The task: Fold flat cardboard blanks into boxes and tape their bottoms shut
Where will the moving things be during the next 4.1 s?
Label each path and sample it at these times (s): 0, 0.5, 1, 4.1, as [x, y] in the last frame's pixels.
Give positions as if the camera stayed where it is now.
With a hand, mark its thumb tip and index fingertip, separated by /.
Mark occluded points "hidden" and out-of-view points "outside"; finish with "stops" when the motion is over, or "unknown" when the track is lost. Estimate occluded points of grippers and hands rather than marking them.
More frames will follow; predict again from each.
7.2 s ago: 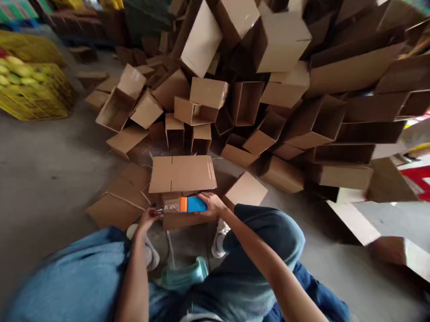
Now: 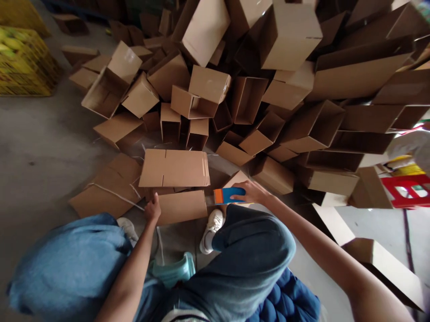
right hand: [229, 197]/[231, 192] [234, 199]/[239, 196] [240, 197]/[243, 191] unknown

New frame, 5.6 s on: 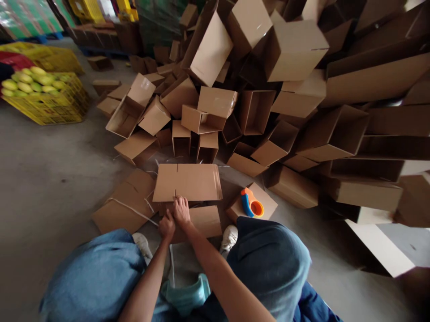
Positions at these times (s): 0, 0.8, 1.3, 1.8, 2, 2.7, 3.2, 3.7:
right hand: [174, 204]/[173, 197] [205, 219]/[212, 216] unknown

